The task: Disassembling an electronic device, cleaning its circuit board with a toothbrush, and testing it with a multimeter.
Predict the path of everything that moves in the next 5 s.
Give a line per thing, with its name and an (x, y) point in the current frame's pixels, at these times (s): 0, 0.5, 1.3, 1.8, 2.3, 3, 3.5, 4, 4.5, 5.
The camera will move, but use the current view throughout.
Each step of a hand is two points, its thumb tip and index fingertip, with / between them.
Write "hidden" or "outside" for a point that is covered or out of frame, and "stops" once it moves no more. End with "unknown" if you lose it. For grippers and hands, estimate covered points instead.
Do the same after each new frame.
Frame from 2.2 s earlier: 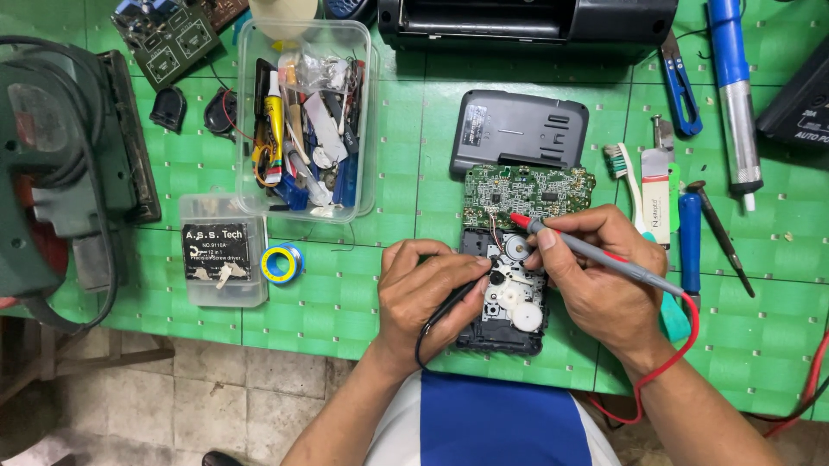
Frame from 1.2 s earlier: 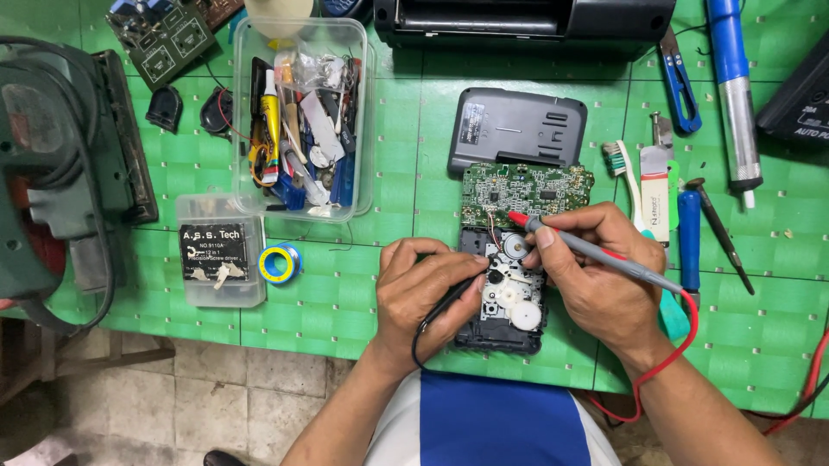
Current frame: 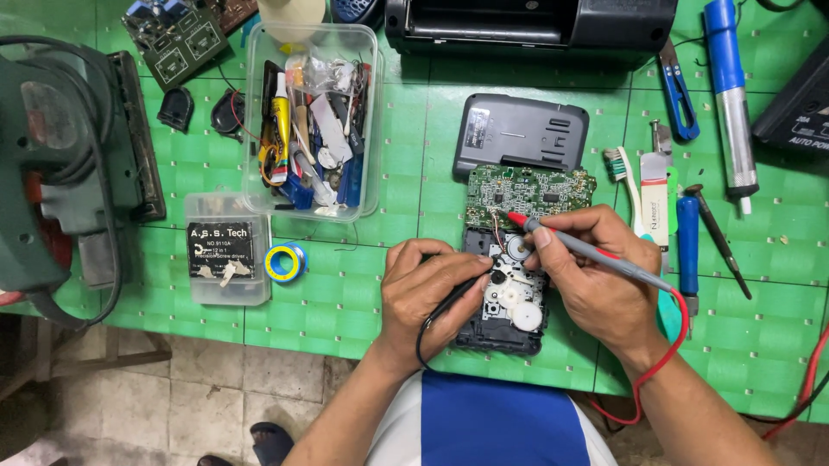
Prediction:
black multimeter probe: (456, 294) (456, 294) (458, 296) (467, 281) (469, 277) (475, 277) stops
left hand: (488, 274)/(489, 266) (488, 273)/(489, 265) (488, 275)/(489, 265) (497, 270)/(497, 253) (498, 261)/(499, 254) stops

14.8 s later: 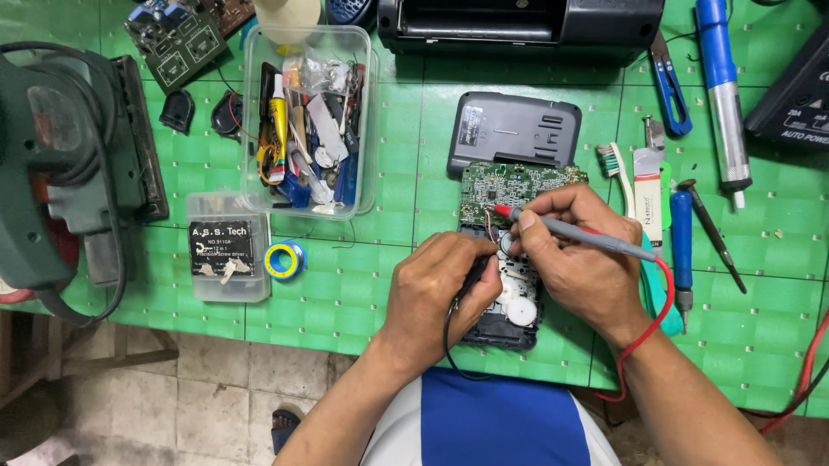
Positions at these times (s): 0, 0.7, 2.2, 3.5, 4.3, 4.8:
red and grey multimeter probe: (574, 232) (572, 233) (576, 231) (573, 231) (583, 238) (705, 322)
black multimeter probe: (473, 274) (471, 278) (469, 279) (471, 280) (469, 280) (403, 310)
left hand: (493, 261)/(494, 252) (494, 259)/(496, 253) (495, 260)/(498, 256) (495, 260)/(498, 256) (494, 260)/(498, 258) (426, 281)/(425, 271)
right hand: (523, 213)/(529, 212) (522, 213)/(527, 211) (524, 210)/(524, 209) (521, 211)/(523, 208) (523, 215)/(523, 211) (671, 279)/(681, 271)

